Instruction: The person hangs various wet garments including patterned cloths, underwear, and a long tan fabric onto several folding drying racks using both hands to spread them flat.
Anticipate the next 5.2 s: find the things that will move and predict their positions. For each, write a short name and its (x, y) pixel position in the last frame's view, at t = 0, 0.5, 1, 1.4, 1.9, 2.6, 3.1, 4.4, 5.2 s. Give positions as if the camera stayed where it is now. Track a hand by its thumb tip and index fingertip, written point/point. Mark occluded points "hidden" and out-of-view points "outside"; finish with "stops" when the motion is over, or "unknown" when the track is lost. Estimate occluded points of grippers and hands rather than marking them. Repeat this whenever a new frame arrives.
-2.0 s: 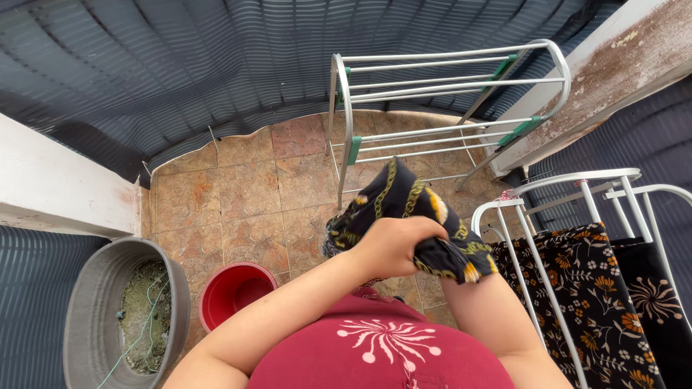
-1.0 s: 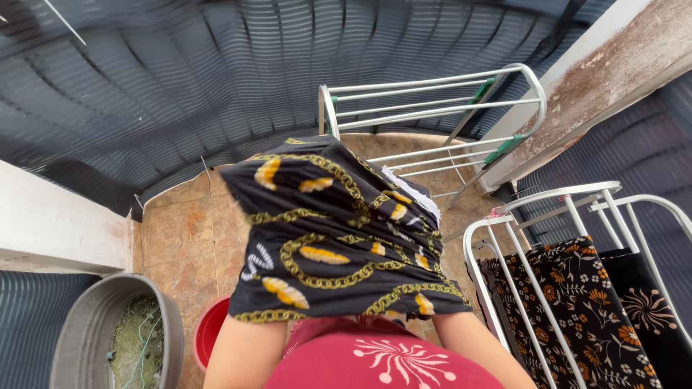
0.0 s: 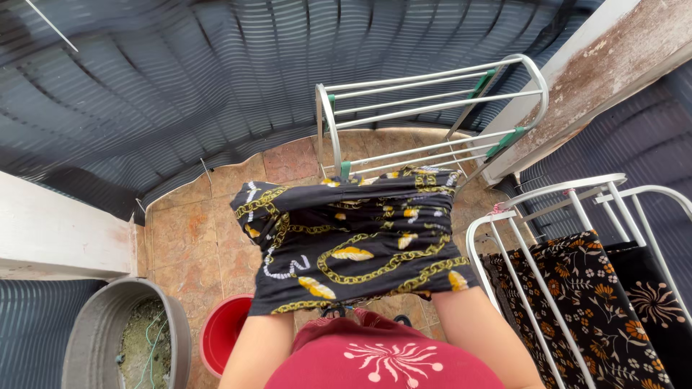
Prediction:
black and white cloth with gold chain pattern: (351, 240) (368, 235) (330, 234) (343, 245) (343, 239) (367, 281) (384, 288) (451, 239) (480, 321)
left hand: (279, 226)/(313, 226) (291, 217)/(320, 218) (288, 209)/(313, 208) (285, 207)/(307, 206) (304, 202)/(322, 201) (348, 270)/(359, 278) (342, 256)/(348, 263) (368, 108)/(361, 114) (396, 148)/(397, 146)
right hand: (401, 201)/(391, 195) (453, 191)/(444, 185) (416, 218)/(409, 214) (441, 204)/(434, 202) (426, 217)/(418, 216) (399, 272)/(389, 269) (457, 294)/(443, 291) (660, 298)/(686, 277) outside

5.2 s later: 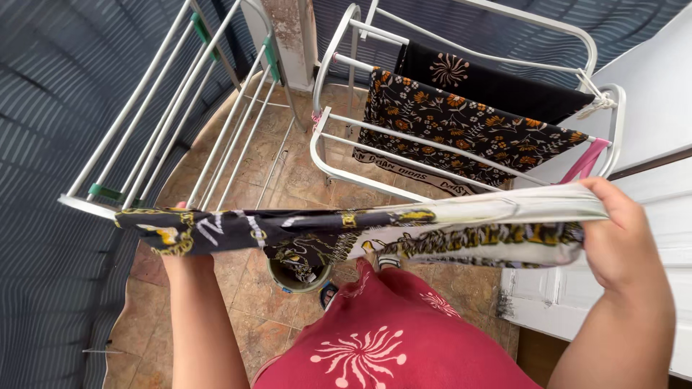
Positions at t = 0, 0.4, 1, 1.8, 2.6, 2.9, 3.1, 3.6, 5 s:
black and white cloth with gold chain pattern: (351, 232) (392, 146) (417, 166) (393, 205) (419, 211) (412, 211) (413, 205) (413, 206) (404, 208)
left hand: (156, 202)/(158, 197) (230, 37)/(216, 19) (379, 106)/(387, 99) (328, 167)/(314, 160) (315, 161)/(310, 166) (324, 186)/(312, 175) (315, 191)/(303, 186) (297, 174)/(291, 177) (316, 119)/(310, 118)
right hand: (577, 198)/(563, 194) outside (522, 142)/(521, 123) (482, 211)/(493, 229) (578, 221)/(574, 228) (534, 235)/(543, 250) (496, 260)/(511, 275) (560, 256)/(560, 267) (565, 201)/(574, 204)

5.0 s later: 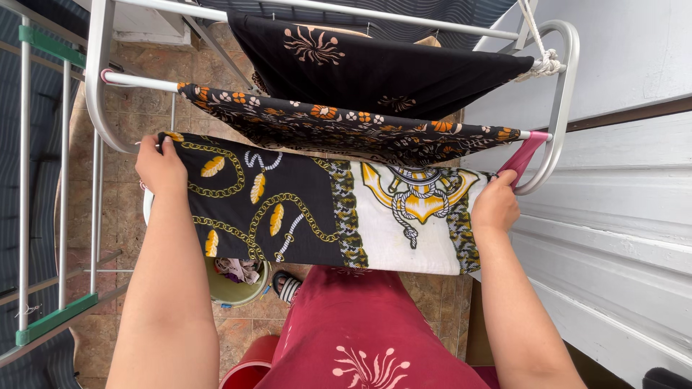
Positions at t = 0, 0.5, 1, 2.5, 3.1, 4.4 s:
black and white cloth with gold chain pattern: (324, 209) (326, 213) (341, 193) (350, 108) stops
bunch of pink and blue patterned underwear: (238, 269) (238, 269) (238, 269) (238, 269) (254, 305) outside
left hand: (169, 138)/(161, 139) (260, 209)/(236, 187) (252, 242)/(237, 225) (283, 322)/(282, 322) (278, 312)/(279, 311) outside
right hand: (492, 176)/(502, 177) (351, 228)/(358, 188) (325, 257)/(321, 235) (292, 299)/(292, 292) (279, 284)/(275, 283) outside/(6, 362)

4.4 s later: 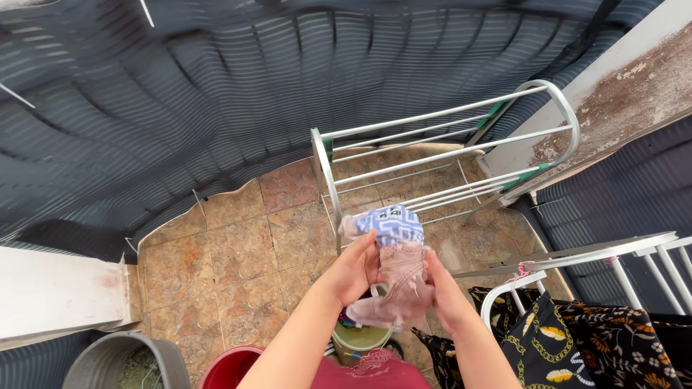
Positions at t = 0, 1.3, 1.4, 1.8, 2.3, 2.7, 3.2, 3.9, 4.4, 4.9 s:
bunch of pink and blue patterned underwear: (391, 265) (372, 224) (362, 229) (341, 199) (343, 201) (329, 187) (339, 213) stops
left hand: (372, 236)/(395, 235) (361, 222)/(359, 206) (349, 226)/(344, 211) (329, 209)/(322, 189) (330, 218)/(325, 200) (328, 214)/(321, 197) (325, 203)/(320, 188) (329, 208)/(323, 191) (328, 204)/(325, 186) (335, 214)/(331, 199)
right hand: (435, 249)/(412, 249) (390, 222)/(387, 213) (376, 228)/(374, 217) (349, 206)/(346, 193) (351, 204)/(352, 198) (326, 181)/(339, 173) (368, 206)/(377, 209) (368, 179)/(378, 168) (383, 185)/(381, 179) (363, 211)/(367, 211)

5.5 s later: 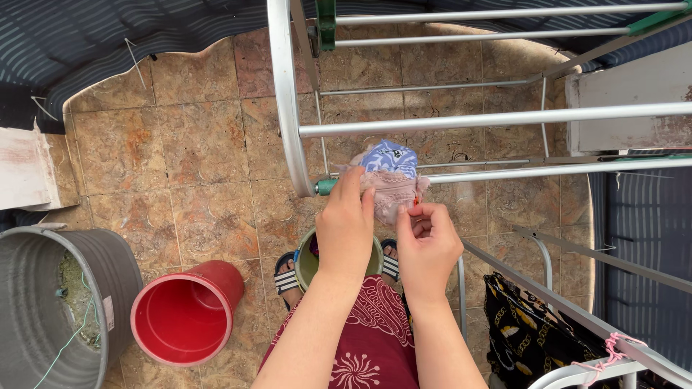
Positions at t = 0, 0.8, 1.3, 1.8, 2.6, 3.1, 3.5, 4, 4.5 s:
purple underwear: (352, 242) (352, 242) (352, 242) (352, 242) (335, 243) (387, 263) (426, 149) outside outside
small green bucket: (337, 263) (337, 263) (314, 247) (291, 240) (324, 210) stops
left hand: (369, 189)/(357, 167) (292, 279)/(286, 274) (299, 289)/(294, 285) (351, 298)/(348, 290) (309, 277)/(302, 264) (300, 330)/(289, 317) (229, 209)/(173, 173) unknown
right hand: (402, 207)/(413, 211) (371, 254)/(389, 234) (355, 215)/(352, 206) (337, 206)/(331, 196) (332, 257)/(331, 246) (415, 345)/(420, 322) outside unknown

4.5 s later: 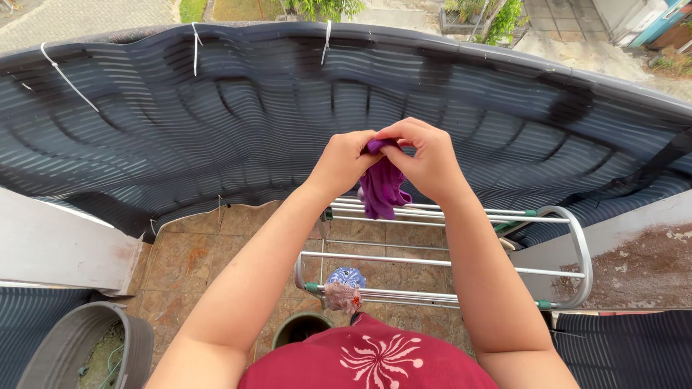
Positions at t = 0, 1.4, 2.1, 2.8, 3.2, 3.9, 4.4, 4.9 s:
purple underwear: (381, 182) (358, 210) (348, 222) (351, 230) (357, 234) (420, 199) (420, 199) hidden
left hand: (387, 156)/(387, 134) (341, 187)/(335, 169) (336, 201)/(329, 196) (335, 218)/(335, 190) (343, 214)/(334, 190) (289, 309)/(285, 302) (292, 359)/(289, 357) (296, 366)/(295, 365)
right hand: (391, 152)/(384, 137) (419, 201)/(421, 189) (408, 209)/(406, 202) (407, 208)/(407, 202) (413, 218)/(415, 209) (351, 313)/(351, 309) (324, 364)/(321, 361) (309, 364)/(311, 354)

